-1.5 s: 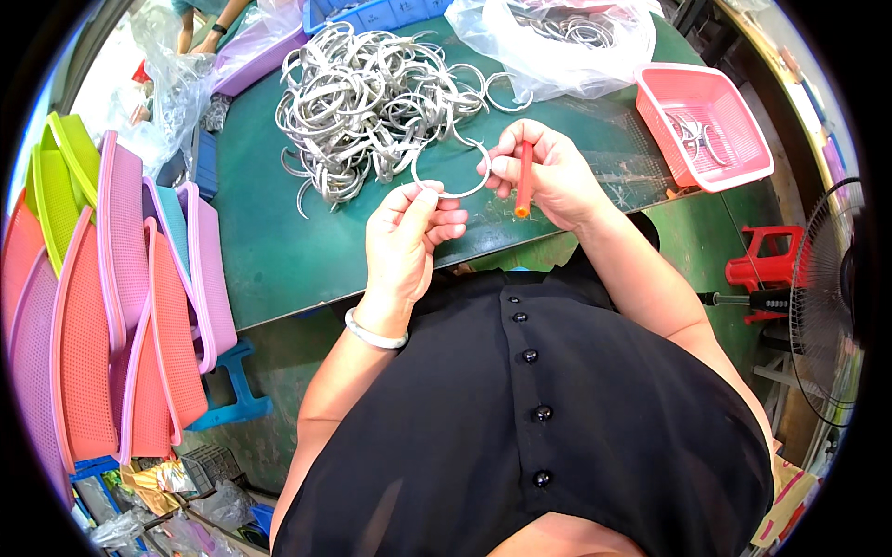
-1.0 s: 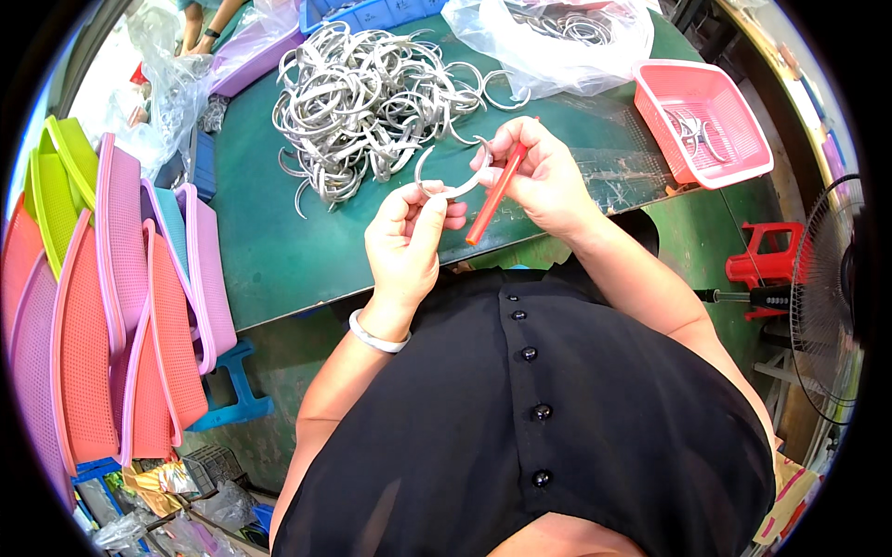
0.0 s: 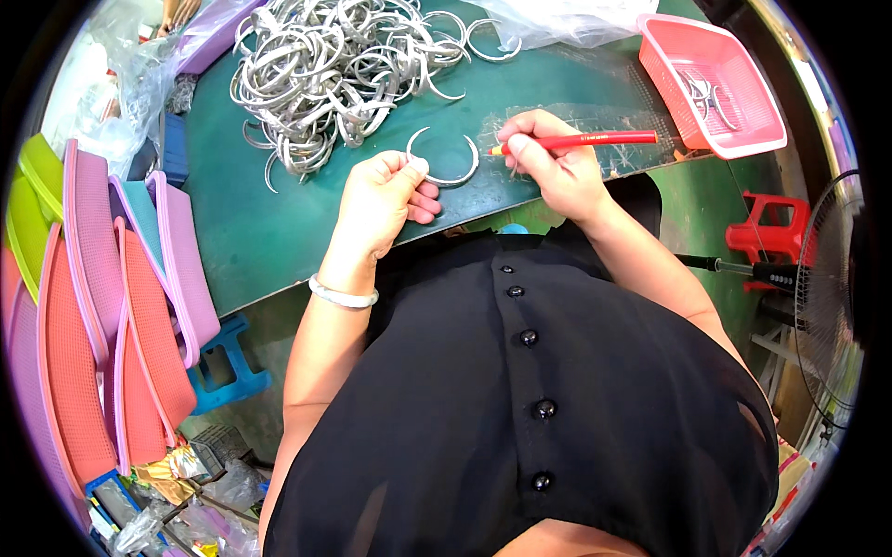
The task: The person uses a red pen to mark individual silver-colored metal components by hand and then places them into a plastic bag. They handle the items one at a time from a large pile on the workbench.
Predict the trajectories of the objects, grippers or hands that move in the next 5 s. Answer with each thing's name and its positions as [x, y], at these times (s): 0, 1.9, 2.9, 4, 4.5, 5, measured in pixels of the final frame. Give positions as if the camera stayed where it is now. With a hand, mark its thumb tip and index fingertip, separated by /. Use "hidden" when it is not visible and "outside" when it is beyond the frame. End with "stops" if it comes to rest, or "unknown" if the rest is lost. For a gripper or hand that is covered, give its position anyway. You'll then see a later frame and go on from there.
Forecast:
red marking pen: [578, 141] [545, 193] [564, 152] [549, 117] [554, 123] [496, 207]
silver open bangle: [442, 156] hidden [426, 144] [419, 136] [424, 134] [409, 166]
right hand: [513, 143]/[503, 139] [496, 192]/[498, 185] [518, 137]/[502, 119] [476, 118]/[466, 96] [481, 126]/[474, 95] [467, 189]/[462, 154]

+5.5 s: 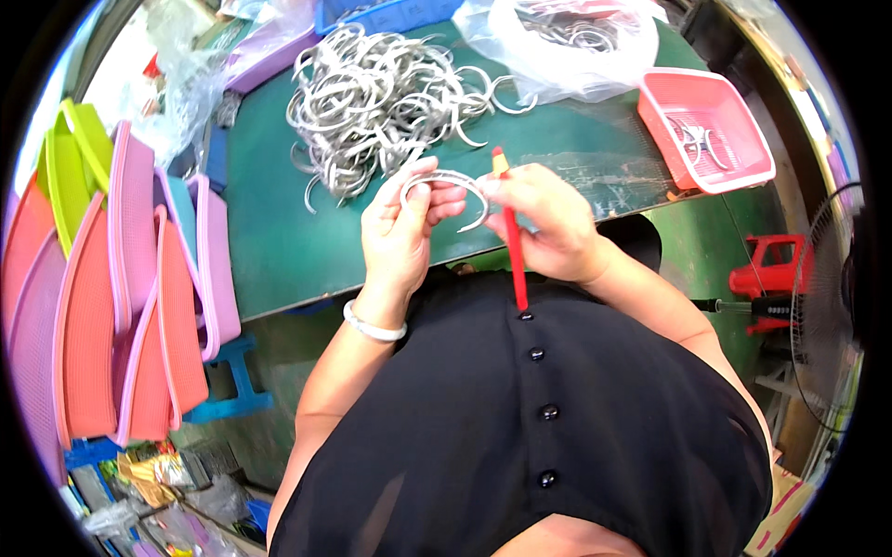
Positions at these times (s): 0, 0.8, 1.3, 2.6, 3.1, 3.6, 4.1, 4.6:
red marking pen: [511, 231] [734, 148] [741, 131] [599, 68] [585, 64] [598, 38] [587, 33] [588, 73]
silver open bangle: [446, 195] [719, 139] [709, 119] hidden hidden [694, 108] stops
clear plastic bag of bangles: [557, 43] [557, 43] [557, 43] [548, 53] [549, 62] [548, 57] stops
left hand: [421, 186]/[430, 163] [441, 225]/[448, 209] [425, 241]/[430, 226] stops
right hand: [494, 219]/[488, 190] [729, 128]/[728, 114] [717, 101]/[714, 101] [627, 66]/[617, 65] [605, 67]/[607, 55] [622, 34]/[623, 33] [603, 36]/[605, 31] [619, 62]/[619, 64]

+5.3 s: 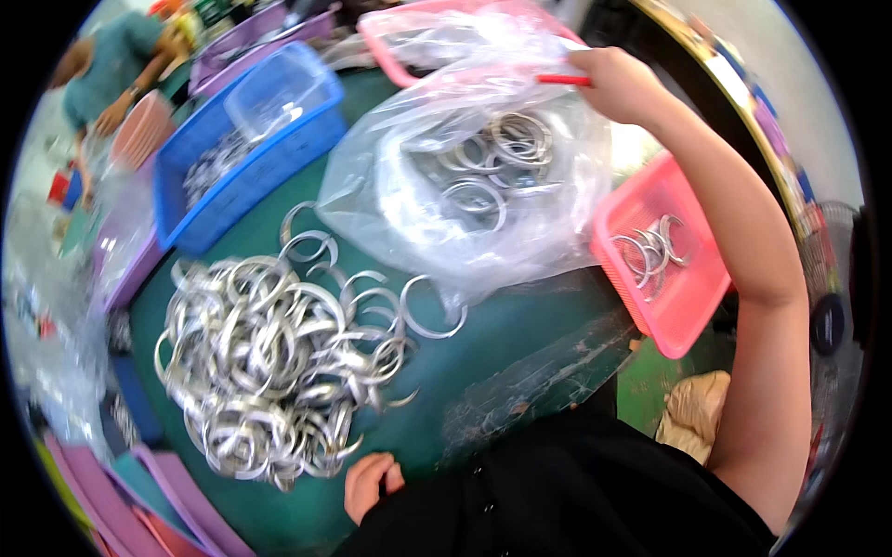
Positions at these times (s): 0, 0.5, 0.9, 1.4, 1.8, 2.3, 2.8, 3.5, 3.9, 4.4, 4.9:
red marking pen: [564, 81] hidden hidden hidden [150, 459] [266, 491] [316, 523] outside [394, 415] [270, 357] [265, 335]
clear plastic bag of bangles: [467, 170] [484, 103] [260, 240] [114, 410] [134, 459] [134, 449] [158, 460] [167, 461] [153, 465] stops
silver open bangle: [433, 306] [433, 306] [433, 306] hidden hidden hidden hidden hidden [409, 336] hidden hidden
left hand: [392, 465]/[390, 460] [403, 455]/[397, 445] [292, 541]/[237, 491] [164, 498]/[140, 477] [217, 515]/[181, 507] [198, 489]/[178, 471] [220, 488]/[198, 478] [228, 486]/[211, 477] [282, 496]/[257, 485] [249, 440]/[225, 430] [271, 443]/[257, 433]
right hand: [587, 80]/[578, 71] outside unknown

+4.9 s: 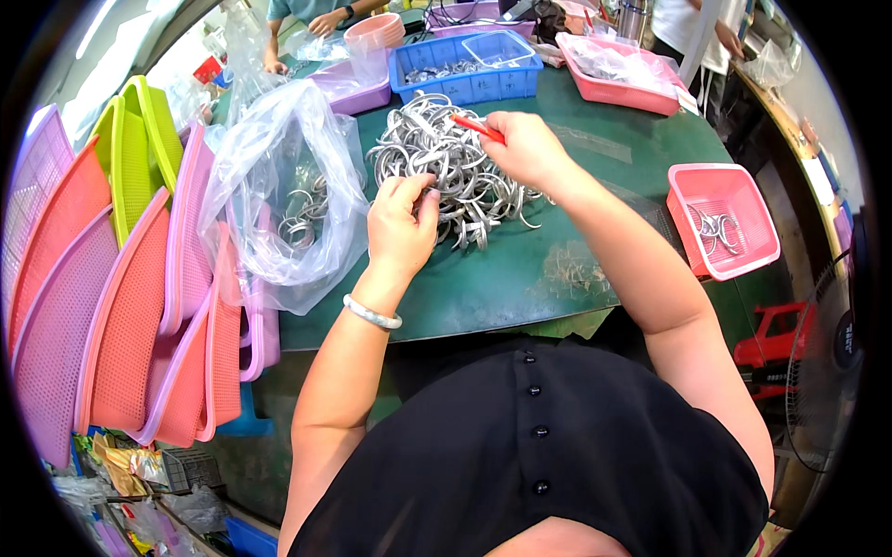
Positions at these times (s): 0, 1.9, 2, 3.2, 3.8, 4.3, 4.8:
red marking pen: [478, 128] [436, 97] [440, 100] [537, 268] [606, 222] [595, 226] [601, 230]
silver open bangle: hidden hidden hidden [513, 220] [526, 243] stops
left hand: [433, 194]/[430, 180] [413, 214]/[403, 195] [413, 214]/[404, 195] [489, 230]/[502, 226] [498, 255]/[510, 257] [502, 252]/[515, 251] [497, 252]/[506, 240]
right hand: [485, 140]/[494, 139] [443, 110]/[455, 111] [446, 114]/[460, 115] [551, 246]/[543, 230] [578, 233]/[564, 226] [564, 234]/[552, 236] [567, 239]/[559, 240]

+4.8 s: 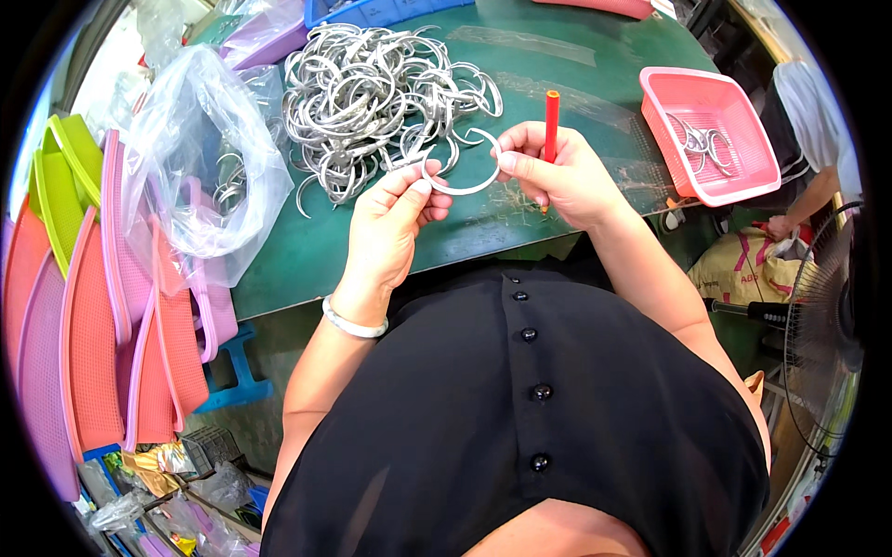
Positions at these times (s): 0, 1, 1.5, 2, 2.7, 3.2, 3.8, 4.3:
red marking pen: [551, 142] [523, 142] [515, 138] [511, 156] [513, 160] [507, 181] [494, 182] [496, 157]
silver open bangle: [461, 162] [469, 185] [459, 179] [443, 162] [442, 164] [438, 178] [432, 192] [437, 189]
left hand: [424, 181]/[436, 165] [432, 188]/[450, 192] [428, 192]/[441, 197] [417, 186]/[428, 185] [436, 203]/[430, 184] [438, 206]/[428, 187] [447, 212]/[444, 197] [456, 222]/[463, 211]
right hand: [505, 157]/[497, 158] [495, 163]/[499, 174] [484, 158]/[480, 166] [469, 177]/[464, 175] [474, 182]/[463, 169] [474, 191]/[464, 176] [469, 193]/[456, 176] [466, 186]/[463, 188]

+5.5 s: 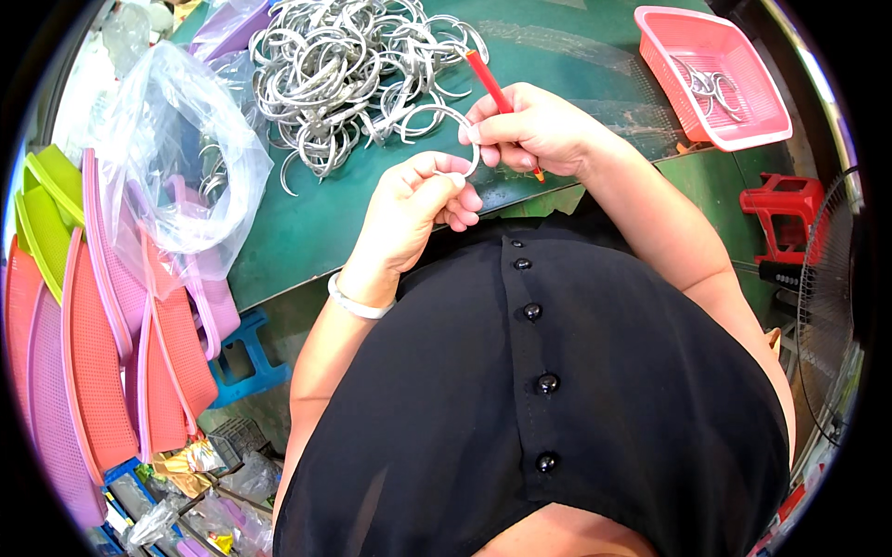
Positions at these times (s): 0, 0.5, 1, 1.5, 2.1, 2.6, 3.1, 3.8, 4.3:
red marking pen: [502, 109] [509, 116] [504, 124] [504, 134] [506, 136] [506, 134] [500, 123] [483, 141] [473, 170]
silver open bangle: [442, 141] [446, 139] [441, 143] [438, 150] [439, 148] [445, 153] [437, 145] [439, 141] [451, 104]
left hand: [458, 174]/[469, 174] [442, 168]/[456, 166] [432, 169]/[443, 170] [422, 165]/[435, 172] [420, 147]/[433, 157] [422, 150]/[431, 156] [419, 143]/[439, 142] [429, 153]/[441, 145] [431, 149]/[434, 132]
right hand: [473, 133]/[469, 141] [480, 135]/[476, 144] [475, 145]/[469, 153] [473, 153]/[467, 164] [473, 155]/[477, 171] [473, 161]/[472, 161] [466, 156]/[465, 158] [462, 152]/[466, 148] [466, 155]/[465, 143]

